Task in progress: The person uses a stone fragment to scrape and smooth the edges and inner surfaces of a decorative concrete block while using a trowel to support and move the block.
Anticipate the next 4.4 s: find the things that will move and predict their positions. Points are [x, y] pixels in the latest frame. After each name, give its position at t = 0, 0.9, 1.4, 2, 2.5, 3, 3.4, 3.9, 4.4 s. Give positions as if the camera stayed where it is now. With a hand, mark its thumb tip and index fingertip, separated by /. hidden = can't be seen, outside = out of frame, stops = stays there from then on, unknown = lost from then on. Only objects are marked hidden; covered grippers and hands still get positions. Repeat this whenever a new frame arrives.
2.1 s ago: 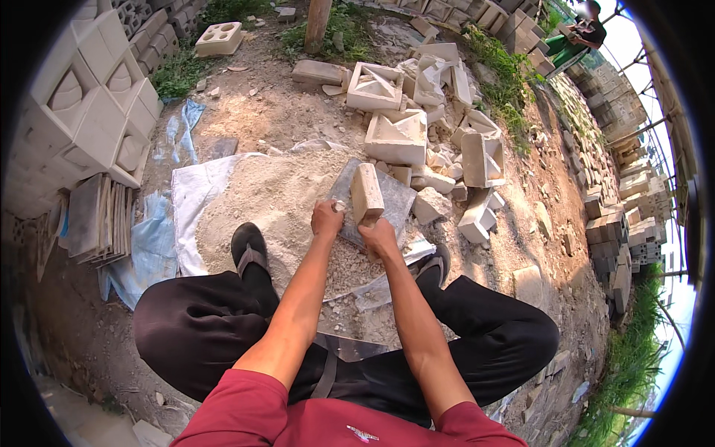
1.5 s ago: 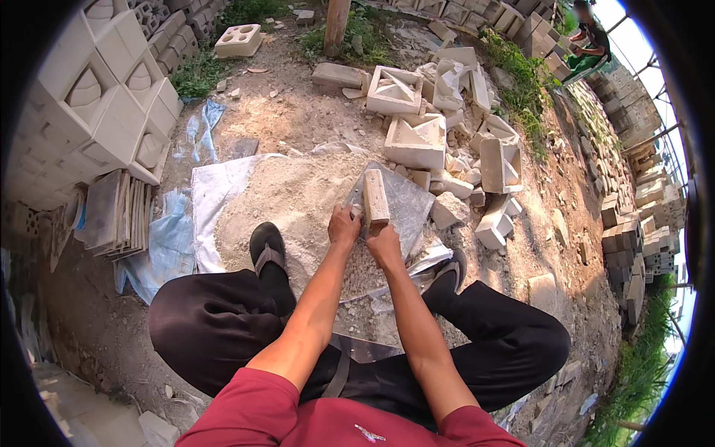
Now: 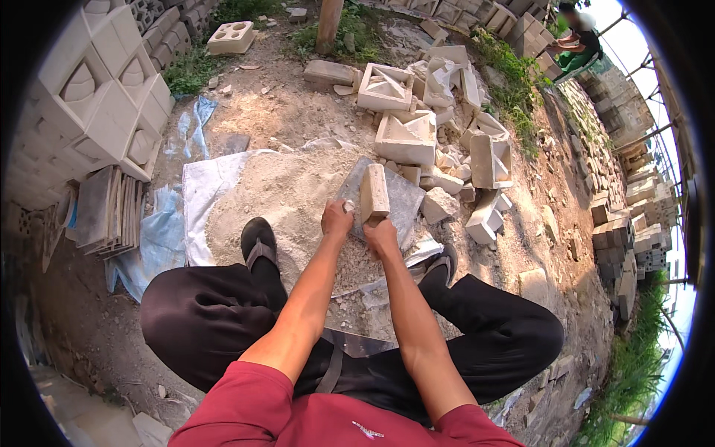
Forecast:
wooden mallet: [374, 194] [378, 186] [383, 186] [365, 188] [372, 181] [384, 198] [386, 196] [391, 191] [399, 201]
right hand: [367, 223]/[379, 225] [374, 215]/[380, 221] [371, 219]/[381, 220] [361, 215]/[370, 221] [363, 214]/[369, 219] [381, 223]/[392, 223] [380, 225]/[387, 225] [391, 219]/[396, 226] [388, 231]/[397, 235]

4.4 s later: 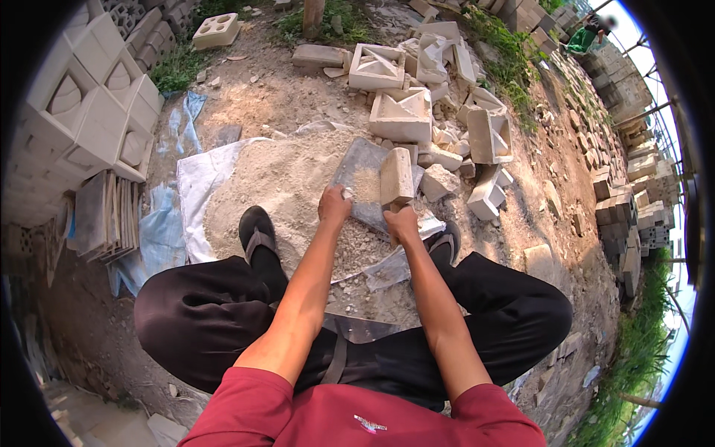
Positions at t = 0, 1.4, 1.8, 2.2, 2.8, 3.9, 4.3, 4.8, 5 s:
wooden mallet: [397, 179] [362, 156] [351, 167] [357, 167] [362, 162] [357, 158] [359, 158] [366, 166] [373, 166]
small white stone fragment: [347, 193] [334, 193] [331, 194] [332, 194] [331, 195] [338, 196] [337, 195] [340, 196] [343, 195]
left hand: [350, 199]/[342, 189] [340, 194]/[329, 188] [335, 198]/[325, 189] [337, 199]/[330, 187] [331, 197]/[326, 185] [342, 200]/[333, 188] stops
right hand: [387, 210]/[397, 213] [355, 188]/[368, 192] [349, 200]/[361, 201] [361, 198]/[372, 195] [362, 192]/[375, 199] [361, 190]/[368, 190] [363, 191]/[371, 191] [370, 201]/[382, 195] [383, 202]/[394, 193]

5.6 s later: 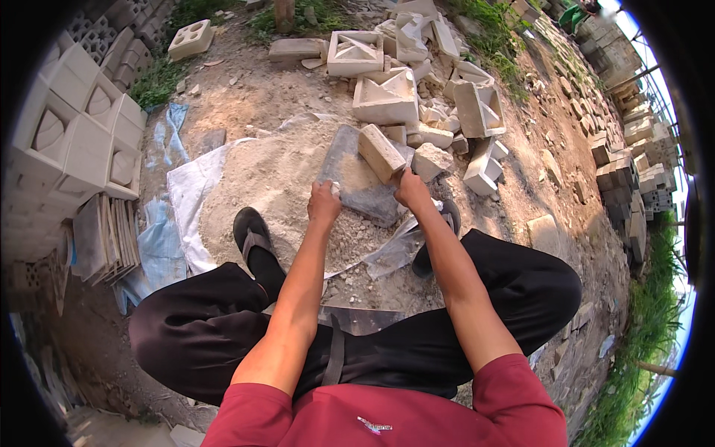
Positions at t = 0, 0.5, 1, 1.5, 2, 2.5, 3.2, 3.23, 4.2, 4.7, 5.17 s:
wooden mallet: [382, 154] [384, 150] [377, 146] [366, 160] [347, 158] [352, 153] [350, 153] [352, 153] [353, 167] [356, 152] [346, 149]
right hand: [401, 188]/[407, 177] [391, 188]/[403, 177] [375, 180]/[387, 183] [365, 189]/[378, 184] [354, 196]/[368, 181] [355, 187]/[367, 185] [349, 186]/[359, 186] [350, 187]/[360, 185] [365, 198]/[379, 183] [355, 181]/[371, 185] [349, 174]/[371, 173]

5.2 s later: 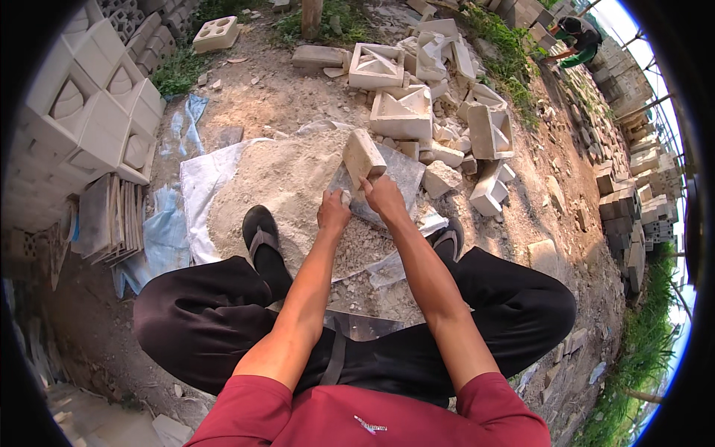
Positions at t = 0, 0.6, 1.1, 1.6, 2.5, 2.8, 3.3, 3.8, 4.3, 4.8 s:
wooden mallet: [363, 159] [361, 158] [351, 149] [355, 156] [380, 157] [395, 159] [384, 163] [391, 160] [380, 164] [410, 152]
right hand: [364, 184]/[384, 185] [359, 181]/[380, 180] [353, 171]/[371, 173] [366, 179]/[386, 169] [382, 181]/[402, 176] [389, 183]/[408, 179] [385, 188]/[405, 184] [390, 180]/[408, 187] [376, 185]/[394, 187] [407, 175]/[423, 187]

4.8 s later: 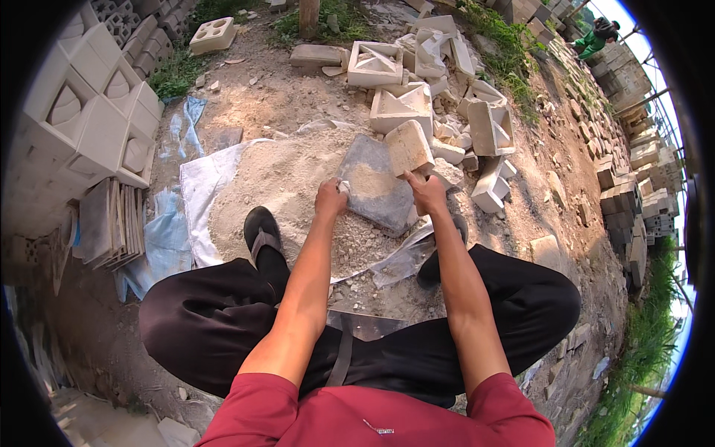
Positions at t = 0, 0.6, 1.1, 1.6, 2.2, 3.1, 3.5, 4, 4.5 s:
wooden mallet: [409, 151] [447, 150] [458, 152] stops
small white stone fragment: [344, 187] [333, 178] [319, 181] [315, 179] [323, 167] [305, 165] [311, 177] [353, 177] [356, 189]
square gray slab: [380, 184] [380, 184] [380, 182] [378, 183] [377, 175] [385, 157] [375, 178] [378, 185] [372, 183]
left hand: [346, 192]/[340, 182] [349, 176]/[339, 174] [329, 179]/[320, 175] [328, 175]/[318, 172] [336, 162]/[328, 159] [316, 157]/[310, 158] [321, 175]/[312, 169] [353, 185]/[345, 172] [365, 188]/[357, 182]
right hand: [406, 174]/[423, 185] [432, 177]/[439, 178] [402, 177]/[422, 174] [409, 172]/[418, 180] [410, 149]/[415, 151] [422, 131]/[430, 130] [418, 163]/[424, 159] [417, 175]/[419, 185] [455, 162]/[447, 178]

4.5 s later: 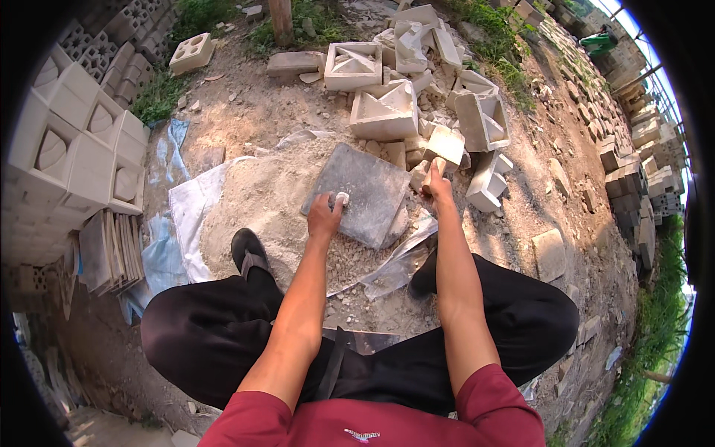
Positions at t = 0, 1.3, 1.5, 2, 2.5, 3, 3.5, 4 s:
wooden mallet: [444, 150] [352, 165] [352, 180] [351, 177] [345, 172] [347, 180] [347, 180] [349, 172]
left hand: [351, 197]/[343, 191] [339, 199]/[337, 199] [343, 197]/[340, 199] [339, 197]/[337, 199] stops
right hand: [446, 160]/[440, 178] [353, 207]/[367, 194] [360, 215]/[377, 203] [360, 213]/[376, 201] [349, 210]/[367, 200] [355, 213]/[373, 200] stops

